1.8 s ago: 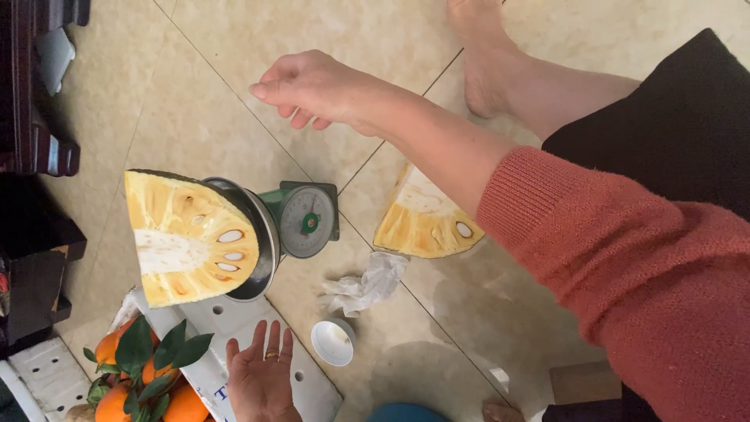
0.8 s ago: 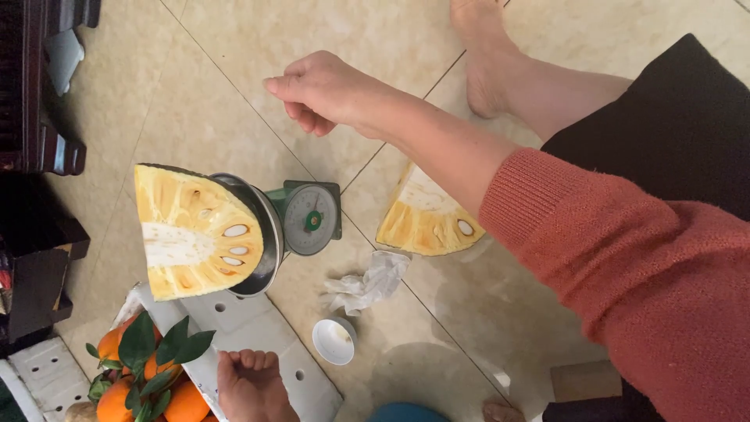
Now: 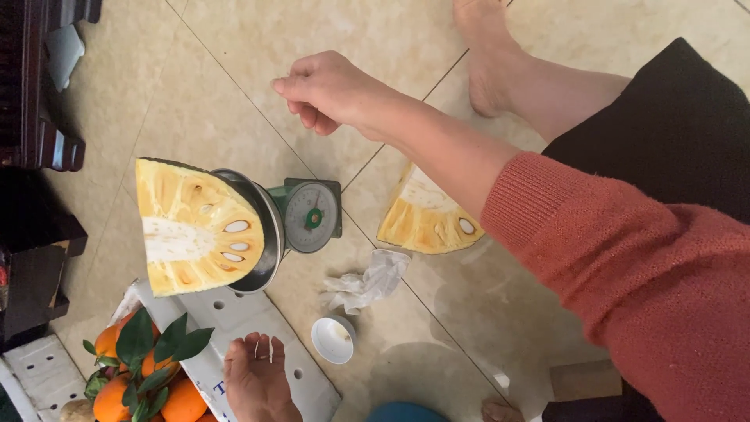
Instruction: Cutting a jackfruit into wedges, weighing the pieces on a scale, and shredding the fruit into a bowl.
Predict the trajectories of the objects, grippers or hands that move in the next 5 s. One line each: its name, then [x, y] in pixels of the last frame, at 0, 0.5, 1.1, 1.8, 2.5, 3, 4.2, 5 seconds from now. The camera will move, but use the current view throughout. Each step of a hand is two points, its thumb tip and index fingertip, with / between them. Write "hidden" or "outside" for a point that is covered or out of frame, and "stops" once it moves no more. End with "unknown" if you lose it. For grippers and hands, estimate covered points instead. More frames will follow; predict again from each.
yellow jackfruit wedge: [196, 227] [196, 227] [196, 227] [196, 227] [196, 227] [117, 290] [444, 335] [473, 312]
left hand: [234, 344]/[237, 345] [221, 356]/[240, 359] [240, 343]/[251, 337] [237, 343]/[240, 333] [113, 381]/[154, 370] [117, 326]/[160, 293] outside/[385, 376] outside/[341, 409]
right hand: [279, 86]/[297, 109] [280, 89]/[297, 109] [282, 92]/[297, 111] [282, 96]/[297, 115] [268, 125]/[285, 115] [146, 159]/[183, 156] [437, 326]/[460, 262] [437, 298]/[450, 267]

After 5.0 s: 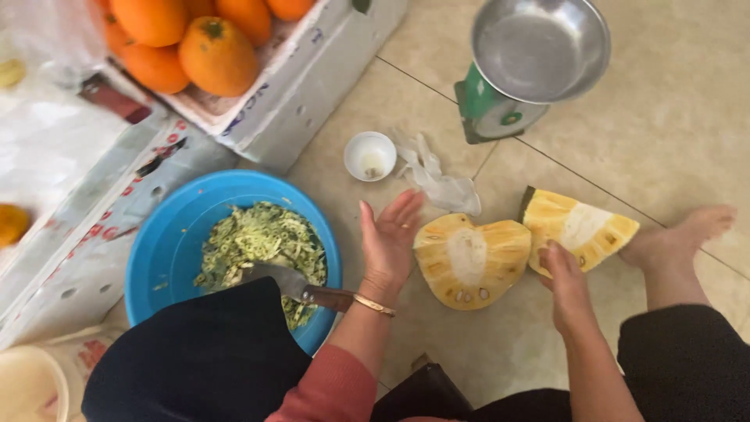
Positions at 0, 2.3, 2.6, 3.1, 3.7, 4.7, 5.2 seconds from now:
left hand: [359, 201]/[410, 190] [298, 276]/[301, 265] [242, 290]/[274, 299] [272, 288]/[286, 289] [157, 325]/[193, 340] unknown

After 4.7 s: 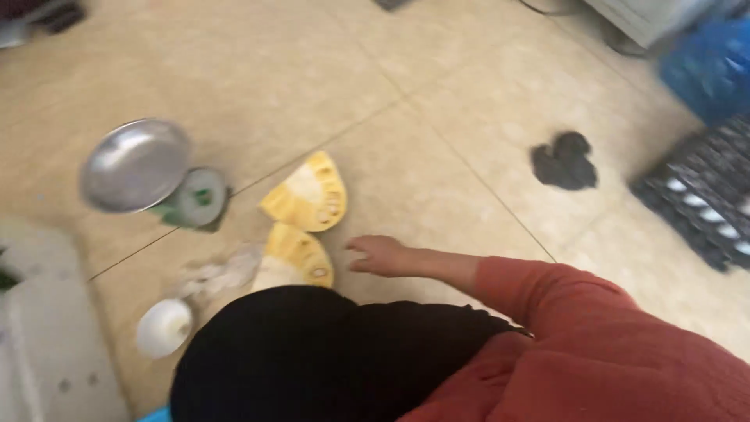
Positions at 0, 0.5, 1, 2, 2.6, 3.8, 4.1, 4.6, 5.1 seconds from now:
dark cleaning cloth: [564, 162] [564, 162] [537, 207] [264, 313] [240, 328] [239, 296] [244, 307] [303, 303] hidden
right hand: [347, 269]/[345, 246] [525, 212]/[551, 199] [523, 252]/[533, 236] [417, 259]/[398, 220] [372, 236]/[365, 228] [351, 241]/[343, 216] [357, 248]/[345, 224] [410, 230]/[400, 205] [442, 192]/[432, 178]

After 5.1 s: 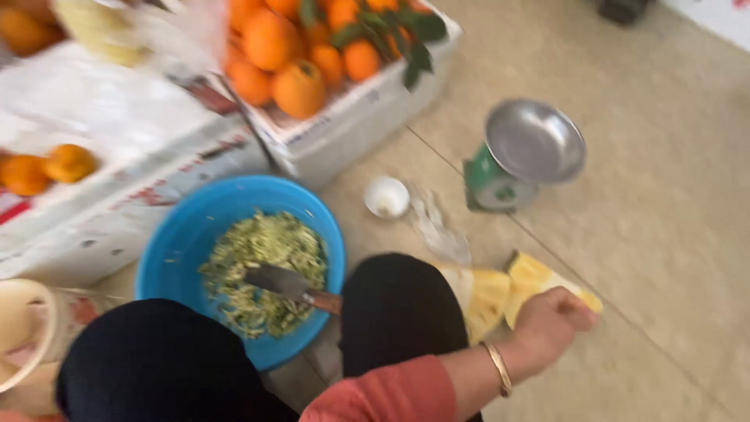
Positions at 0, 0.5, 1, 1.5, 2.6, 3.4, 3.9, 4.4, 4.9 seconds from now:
clear plastic glove: [187, 35] [187, 35] [187, 35] [212, 25] [206, 6] [133, 119] [163, 110] [176, 86] [225, 57]
left hand: [588, 316]/[582, 323] [252, 174]/[251, 200] [282, 249]/[270, 223] [275, 240]/[270, 221] [259, 205]/[265, 201] [74, 137]/[132, 101] [94, 135]/[147, 107] [97, 129]/[150, 103] [296, 235]/[316, 236]
right hand: [640, 412]/[646, 390] [494, 184]/[494, 160] [246, 32]/[249, 25] [225, 3]/outside outside [192, 160]/[204, 160] [195, 214]/[201, 208] [222, 195]/[216, 191] [310, 53]/[307, 33]

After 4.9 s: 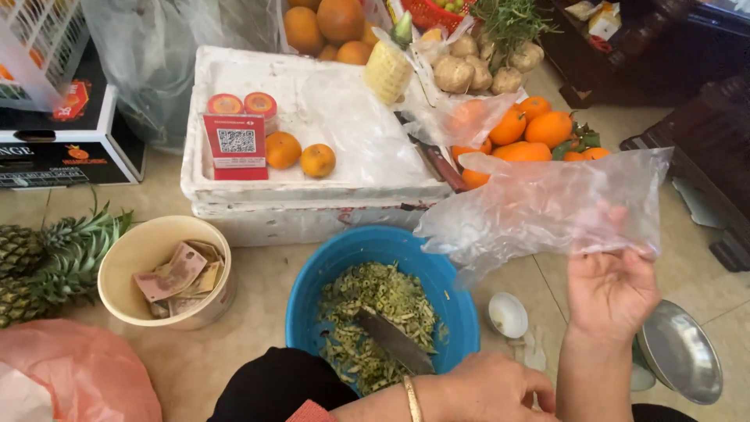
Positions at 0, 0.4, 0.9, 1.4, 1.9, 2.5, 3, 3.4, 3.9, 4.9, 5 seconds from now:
clear plastic glove: [545, 211] [541, 210] [533, 208] [517, 212] [397, 130] [411, 142] [429, 131] [418, 144] [450, 161] [445, 253] [450, 254]
left hand: [551, 421]/[539, 414] [529, 375]/[519, 372] [524, 377]/[520, 371] [525, 369]/[518, 360] [500, 347]/[505, 346] [513, 331]/[507, 324] [491, 262]/[492, 247] [419, 207]/[416, 179] [403, 186]/[410, 149] [370, 187]/[427, 136] [411, 199]/[433, 133]
right hand: [627, 259]/[648, 252] [609, 251]/[638, 251] [592, 255]/[617, 256] [569, 214]/[582, 206] [402, 186]/[401, 191] [432, 205]/[440, 195] [465, 142]/[462, 136] [435, 214]/[430, 207] [430, 273]/[430, 270] [434, 381]/[432, 375] [436, 388]/[433, 381]

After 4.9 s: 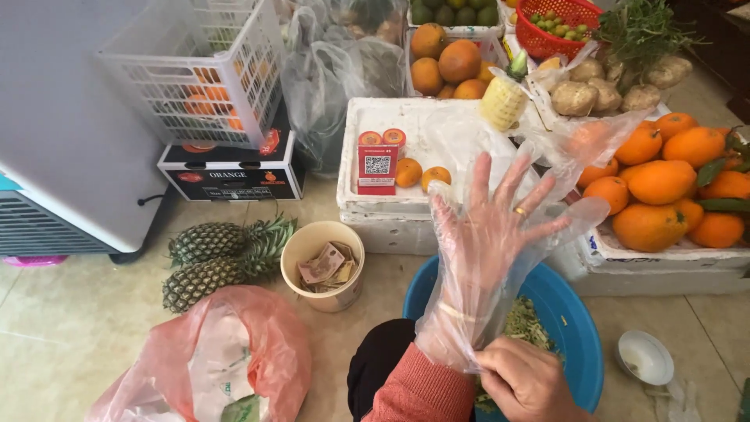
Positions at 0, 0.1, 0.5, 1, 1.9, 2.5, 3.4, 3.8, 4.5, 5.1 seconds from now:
yellow jackfruit wedge: hidden hidden outside outside outside outside [449, 314] [450, 311] [440, 305] [448, 312]
clear plastic glove: [492, 252] [496, 253] [516, 280] [565, 314] outside outside [396, 340] [401, 348] [396, 338] [407, 359]
large knife with wooden handle: [463, 338] [463, 338] [463, 338] [463, 338] [463, 338] [463, 338] [463, 338] [463, 338] [542, 350] [467, 314]
left hand: [434, 197]/[481, 156] [459, 205]/[485, 153] [601, 267]/[543, 165] [646, 286]/[591, 212] outside [727, 419]/outside [405, 276]/[410, 279] [387, 304]/[410, 304] [389, 299]/[399, 293] [403, 308]/[404, 307]
right hand: [485, 372]/[480, 363] [490, 383]/[484, 372] [528, 397]/[522, 391] outside outside outside [496, 288]/[497, 295] [490, 299]/[501, 295] [605, 413]/[613, 404] [508, 388]/[512, 367]

